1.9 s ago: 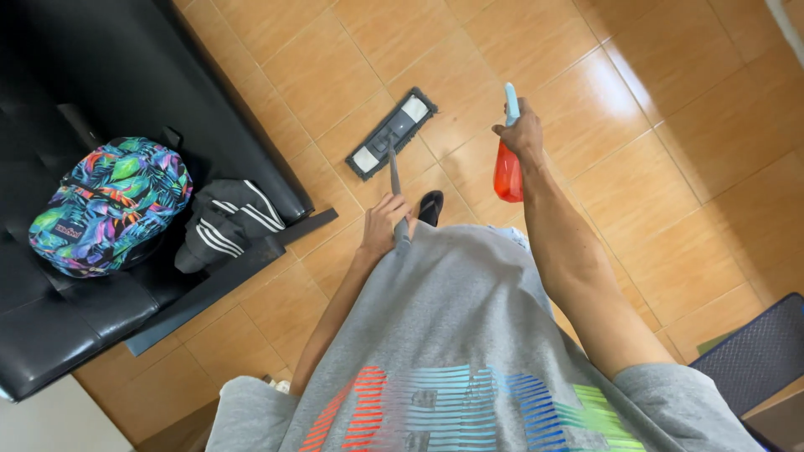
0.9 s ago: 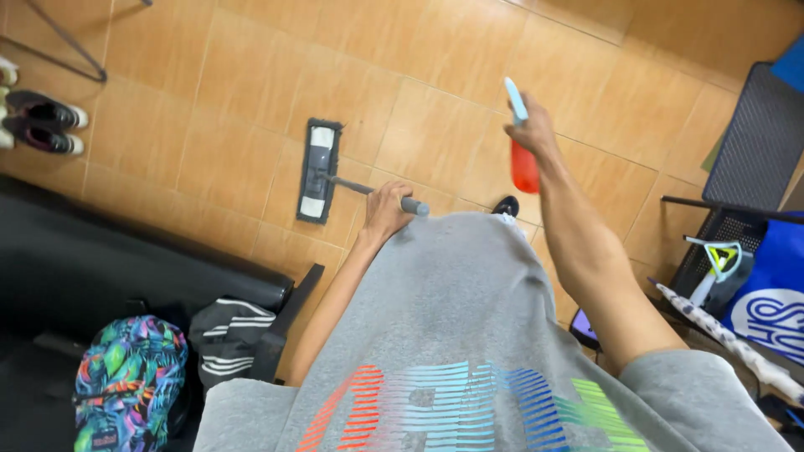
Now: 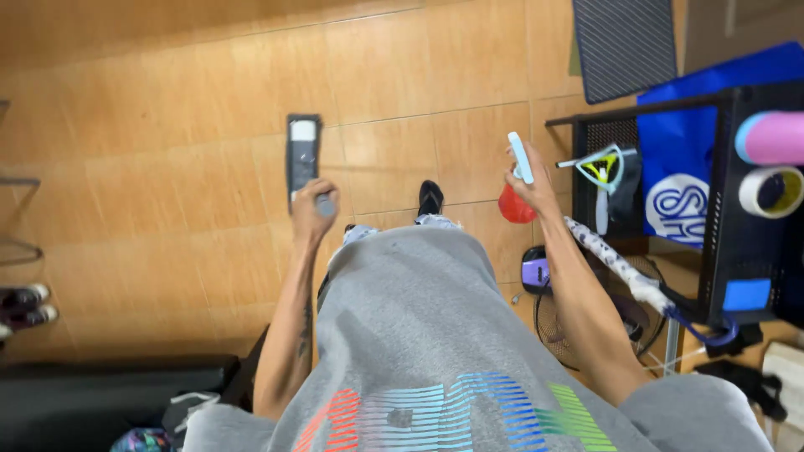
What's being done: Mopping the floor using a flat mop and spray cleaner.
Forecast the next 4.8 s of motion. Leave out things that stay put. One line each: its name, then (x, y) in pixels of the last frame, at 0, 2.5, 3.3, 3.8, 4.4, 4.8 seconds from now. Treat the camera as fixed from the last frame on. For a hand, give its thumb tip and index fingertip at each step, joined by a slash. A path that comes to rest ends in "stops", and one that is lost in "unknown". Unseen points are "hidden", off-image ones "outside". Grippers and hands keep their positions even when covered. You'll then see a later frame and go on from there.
gray flat mop: (309, 176) (312, 73) (393, 127) (441, 125) (435, 35) outside
left hand: (327, 188)/(331, 188) (357, 89)/(356, 79) (479, 199)/(481, 191) (463, 246)/(464, 243) (482, 160)/(482, 152) (458, 13)/(460, 4)

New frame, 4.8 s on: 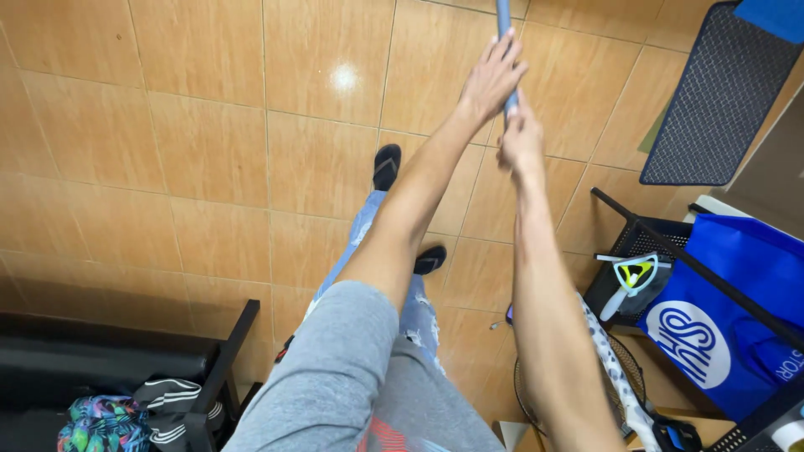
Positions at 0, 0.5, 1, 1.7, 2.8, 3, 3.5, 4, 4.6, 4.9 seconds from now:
gray flat mop: (504, 15) (449, 103) (417, 258) (368, 25) (366, 239) (359, 207) (313, 35) (347, 51) (370, 254) (335, 201)
left hand: (512, 80)/(517, 68) (457, 206)/(468, 192) (437, 395)/(437, 390) (393, 126)/(409, 96) (422, 372)/(428, 367) (421, 341)/(423, 340) (391, 158)/(396, 136) (373, 142)/(389, 118) (412, 413)/(418, 402) (391, 353)/(392, 346)
right hand: (518, 110)/(520, 89) (467, 251)/(473, 227) outside/(458, 440) (411, 128)/(410, 115) (440, 424)/(445, 401) (436, 395)/(440, 373) (388, 156)/(386, 149) (380, 143)/(378, 139) (420, 439)/(429, 419) (395, 386)/(401, 368)

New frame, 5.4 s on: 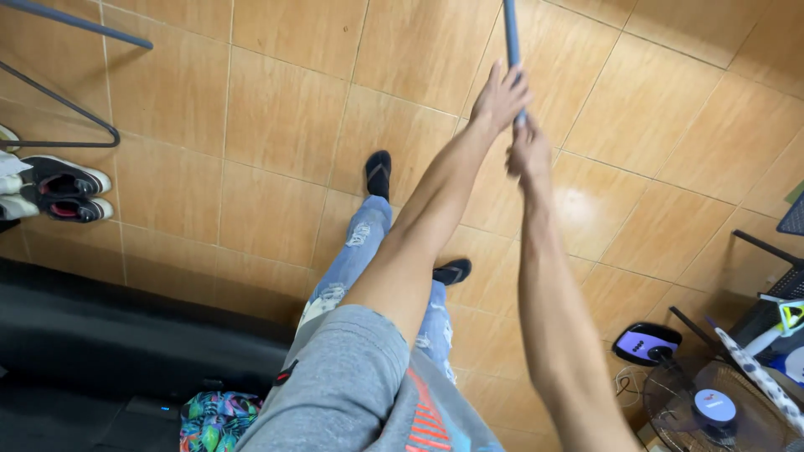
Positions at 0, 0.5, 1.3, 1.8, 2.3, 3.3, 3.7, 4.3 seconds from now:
gray flat mop: (511, 28) (502, 92) (442, 156) (322, 34) (366, 109) (324, 62) (268, 14) (592, 225)
left hand: (515, 110)/(527, 92) (490, 202)/(507, 190) (479, 313)/(474, 311) (343, 67)/(351, 46) (442, 205)/(449, 196) (431, 147)/(442, 135) (343, 70)/(346, 47) (584, 331)/(581, 328)
right hand: (522, 126)/(522, 115) (498, 229)/(501, 214) (491, 358)/(497, 339) (339, 87)/(353, 72) (459, 259)/(462, 238) (451, 204)/(456, 193) (382, 141)/(391, 127) (616, 441)/(624, 422)

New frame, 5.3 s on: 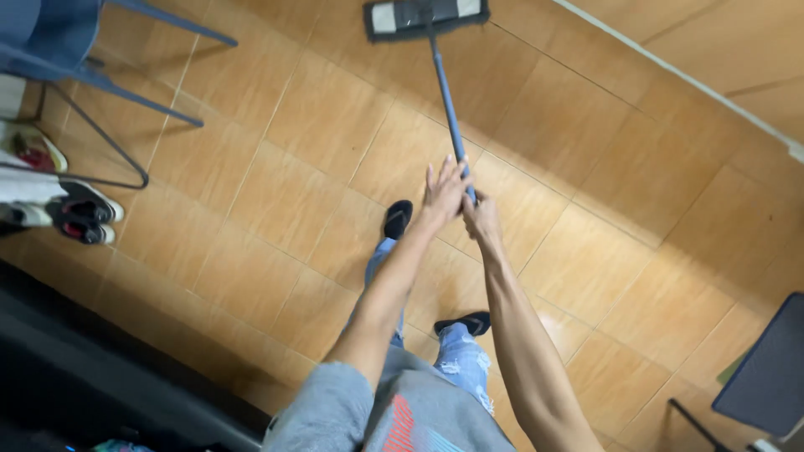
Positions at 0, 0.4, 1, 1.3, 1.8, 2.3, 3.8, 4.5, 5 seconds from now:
gray flat mop: (440, 69) (459, 97) (556, 323) (580, 369) (594, 366) (756, 397) outside (704, 346) outside
left hand: (462, 201)/(471, 181) (483, 223)/(494, 199) (491, 451)/(492, 446) outside outside outside outside outside (745, 356)/(769, 349)
right hand: (464, 195)/(462, 197) (492, 220)/(486, 227) outside outside outside outside unknown

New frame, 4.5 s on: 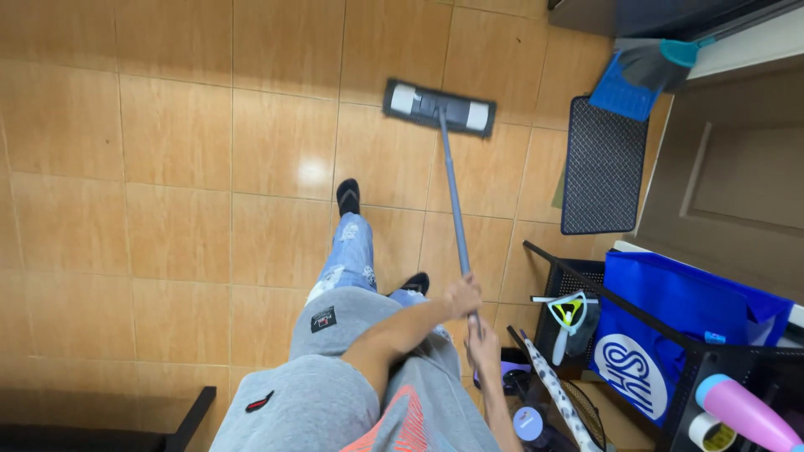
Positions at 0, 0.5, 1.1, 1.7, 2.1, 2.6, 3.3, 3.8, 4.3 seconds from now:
gray flat mop: (450, 166) (470, 46) (463, 236) (388, 208) (239, 120) (99, 62) (348, 183) (296, 141) (137, 93)
left hand: (472, 304)/(471, 301) (469, 154)/(483, 138) (523, 359)/(526, 354) (506, 311)/(513, 296) (377, 198)/(383, 178) (202, 114)/(189, 82) (489, 272)/(495, 258) (454, 228)/(454, 212) (270, 145)/(273, 131)
right hand: (472, 319)/(470, 320) (475, 145)/(471, 152) (536, 396)/(539, 378) (523, 340)/(526, 316) (378, 212)/(384, 198) (186, 110)/(189, 99) (501, 300)/(498, 270) (452, 250)/(449, 223) (247, 143)/(251, 134)

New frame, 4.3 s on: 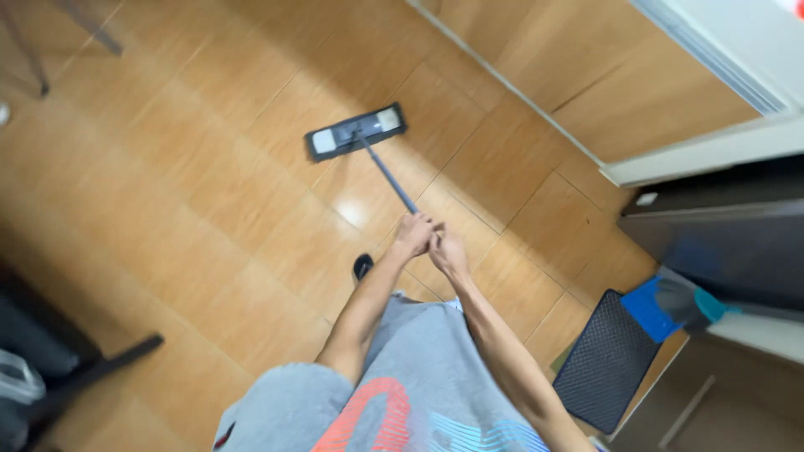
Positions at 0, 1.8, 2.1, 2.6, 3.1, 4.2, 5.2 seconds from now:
gray flat mop: (381, 164) (315, 162) (251, 143) (181, 100) (200, 202) (133, 287) (125, 365)
red spray bottle with light blue nozzle: (799, 9) hidden (487, 147) (305, 151) (275, 182) (231, 249) (262, 331)
left hand: (434, 237)/(440, 229) (394, 235)/(390, 225) (332, 223)/(328, 214) (256, 163)/(254, 159) (296, 310)/(292, 309) (233, 377)/(227, 379) (221, 425)/(216, 430)

